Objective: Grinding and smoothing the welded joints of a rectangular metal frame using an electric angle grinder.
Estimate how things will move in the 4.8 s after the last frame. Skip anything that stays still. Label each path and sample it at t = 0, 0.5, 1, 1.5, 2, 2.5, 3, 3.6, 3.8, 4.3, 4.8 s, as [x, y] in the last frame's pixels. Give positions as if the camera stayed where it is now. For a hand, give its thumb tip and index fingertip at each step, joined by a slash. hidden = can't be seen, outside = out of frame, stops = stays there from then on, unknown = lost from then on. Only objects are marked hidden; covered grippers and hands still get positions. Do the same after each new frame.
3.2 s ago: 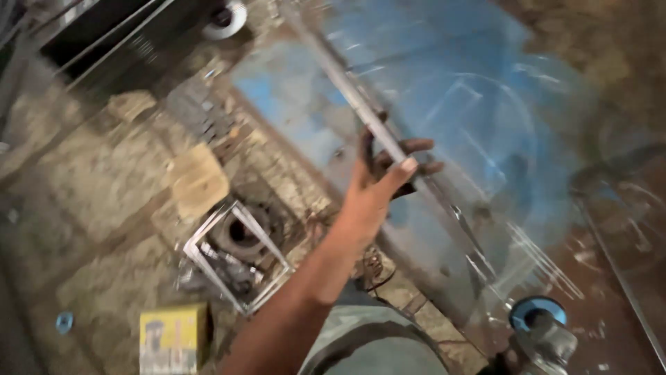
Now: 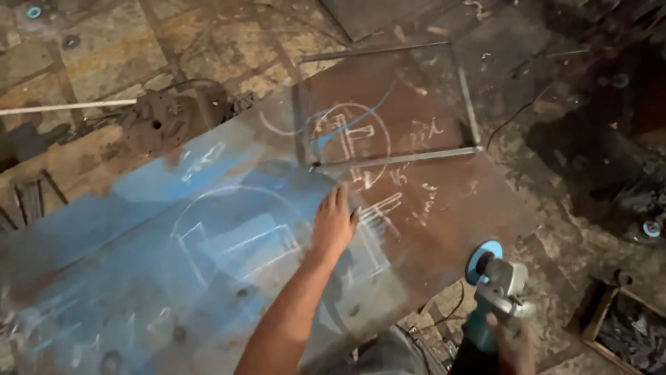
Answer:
angle grinder with blue disc: [497, 294] [485, 260] [472, 221] [375, 279] [355, 290] [351, 295] [347, 299] [349, 300] [352, 295] [345, 297] [353, 286]
rectangular welded metal frame: [387, 106] [390, 107] [279, 212] [206, 256] [208, 264] stops
left hand: [358, 212]/[343, 184] [370, 162]/[366, 155] [276, 301]/[272, 293] [241, 291]/[211, 289] [237, 287]/[210, 282] [231, 288]/[206, 280] stops

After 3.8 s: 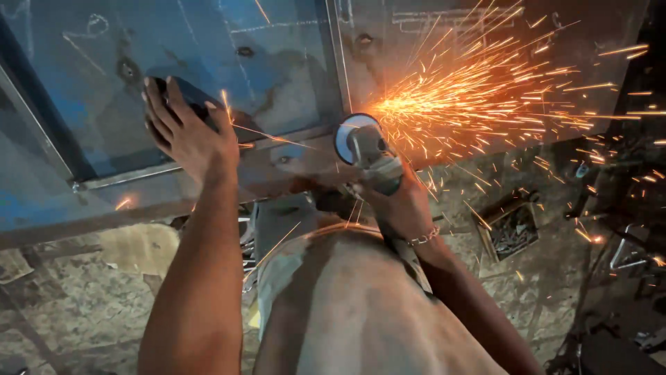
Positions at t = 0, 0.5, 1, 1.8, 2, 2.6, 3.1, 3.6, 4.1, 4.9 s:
angle grinder with blue disc: [374, 158] [366, 159] [381, 148] [347, 157] [324, 162] [299, 158] [294, 155] [298, 152] [294, 157] [298, 153]
rectangular welded metal frame: [177, 58] [177, 58] [177, 58] [60, 111] [46, 140] stops
left hand: [208, 103]/[166, 78] [206, 104]/[166, 76] [204, 100]/[163, 74] [168, 163]/[138, 153] [162, 133]/[112, 120] [162, 133]/[122, 116] [159, 135]/[123, 116] [159, 131]/[123, 111] stops
right hand: [356, 191]/[381, 166] [357, 192]/[382, 146] [366, 179]/[386, 148] [338, 192]/[359, 160] [314, 199]/[335, 166] [294, 197]/[319, 160] [291, 191]/[319, 146] [290, 194]/[319, 151] [293, 195]/[320, 155] [294, 197]/[326, 153]

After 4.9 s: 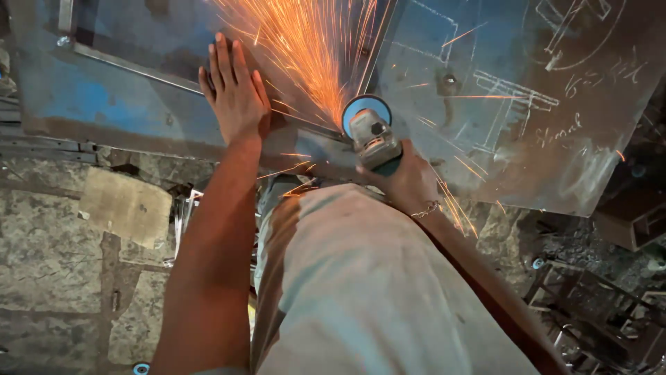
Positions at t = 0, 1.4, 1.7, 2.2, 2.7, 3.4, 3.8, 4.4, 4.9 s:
angle grinder with blue disc: [375, 140] [393, 133] [406, 141] [417, 174] [410, 162] [409, 159] [408, 164] [405, 157] [406, 164]
rectangular welded metal frame: [229, 26] [229, 26] [232, 12] [300, 11] outside stops
left hand: [253, 71]/[234, 40] [263, 75]/[238, 43] [254, 118]/[257, 100] [314, 130]/[301, 104] [316, 124]/[295, 86] [312, 119]/[295, 81] stops
right hand: [357, 177]/[396, 149] [374, 160]/[409, 142] [386, 167]/[421, 152] [397, 193]/[422, 187] [391, 181]/[412, 171] [389, 177]/[413, 163] stops

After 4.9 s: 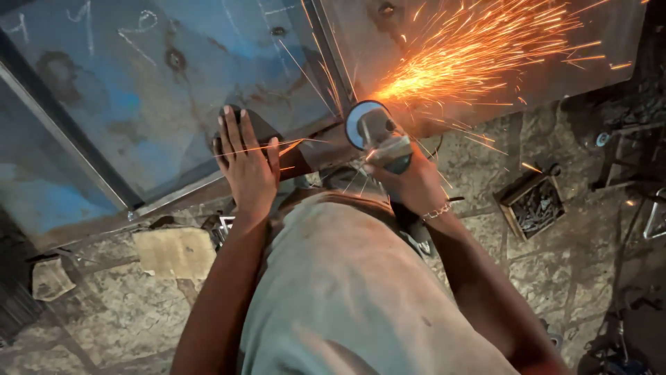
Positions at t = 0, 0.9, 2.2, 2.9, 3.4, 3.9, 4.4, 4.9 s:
angle grinder with blue disc: [383, 142] [390, 132] [388, 135] [385, 136] [387, 135] [388, 122] [389, 123] [447, 142]
left hand: [274, 138]/[243, 111] [274, 137]/[243, 111] [272, 136]/[243, 109] [271, 133]/[246, 104] [271, 133]/[245, 103] [271, 131]/[246, 103] [274, 131]/[250, 103] [304, 98]/[290, 55]
right hand: [369, 169]/[393, 139] [372, 160]/[397, 140] [374, 163]/[396, 140] [370, 161]/[390, 141] [370, 160]/[389, 132] [371, 151]/[398, 132] [369, 154]/[399, 121] [423, 164]/[438, 154]

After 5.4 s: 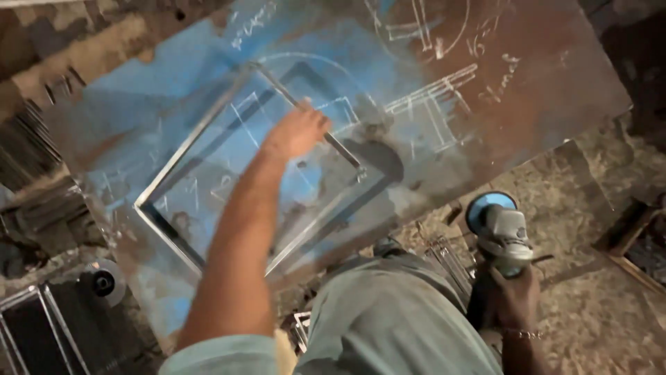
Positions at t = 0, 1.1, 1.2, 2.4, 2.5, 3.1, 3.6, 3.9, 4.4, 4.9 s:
angle grinder with blue disc: [503, 237] [470, 176] [455, 178] [204, 172] [208, 164] [196, 168] [195, 171] [202, 163] [206, 174] [202, 170]
rectangular welded metal frame: [252, 182] [307, 167] [307, 175] [236, 192] stops
left hand: [316, 136]/[325, 123] [221, 186]/[229, 193] [231, 194]/[239, 202] [225, 223]/[203, 226] stops
right hand: [489, 265]/[500, 253] [455, 203]/[470, 195] [441, 206]/[457, 196] [201, 201]/[224, 168] [204, 192]/[227, 163] [194, 197]/[212, 166] [195, 202]/[215, 171] [199, 192]/[220, 162] [205, 205]/[223, 169] [201, 201]/[220, 168]

